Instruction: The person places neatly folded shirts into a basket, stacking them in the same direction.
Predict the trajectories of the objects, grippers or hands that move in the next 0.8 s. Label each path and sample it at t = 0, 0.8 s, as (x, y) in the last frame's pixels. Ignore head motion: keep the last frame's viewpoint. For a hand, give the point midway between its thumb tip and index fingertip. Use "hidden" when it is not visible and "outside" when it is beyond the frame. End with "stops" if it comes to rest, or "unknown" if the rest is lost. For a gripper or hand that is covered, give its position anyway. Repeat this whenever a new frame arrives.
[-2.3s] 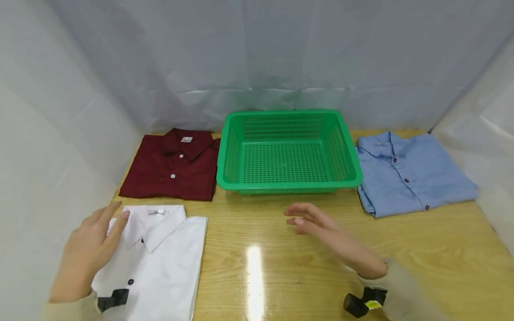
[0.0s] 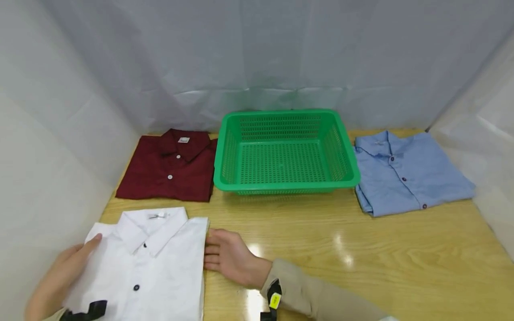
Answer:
white folded shirt: (140, 275) (151, 275)

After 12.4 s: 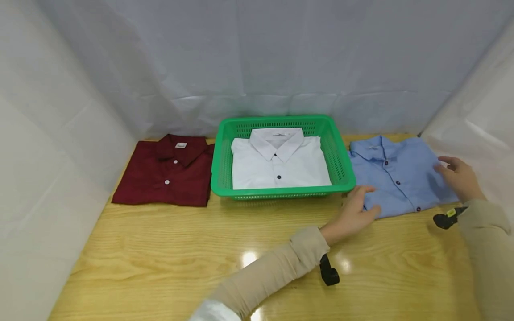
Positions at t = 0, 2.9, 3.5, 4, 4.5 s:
light blue folded shirt: (402, 177) (398, 203) (398, 202) (402, 218) (407, 226)
left hand: (367, 195) (339, 205) (339, 217) (345, 222) (344, 216)
right hand: (425, 160) (432, 196) (430, 198) unknown

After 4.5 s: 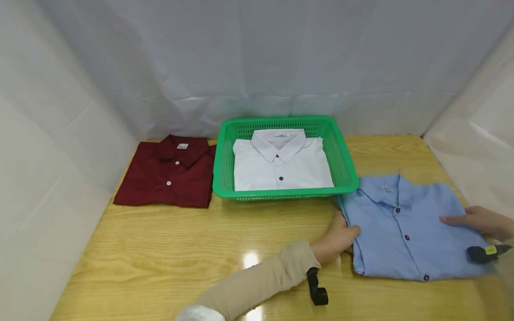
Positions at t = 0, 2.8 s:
light blue folded shirt: (410, 230) (376, 225)
left hand: (346, 218) (293, 192)
right hand: (434, 223) (425, 193)

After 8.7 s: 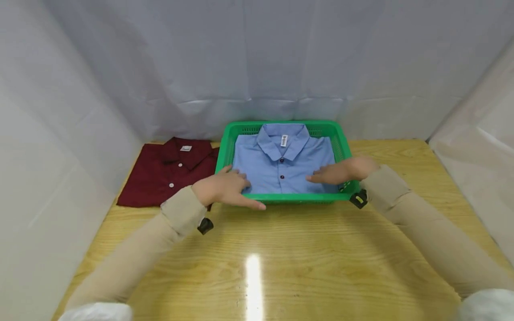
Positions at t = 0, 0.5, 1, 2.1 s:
right hand: (301, 176) (309, 195) (310, 199) (309, 199)

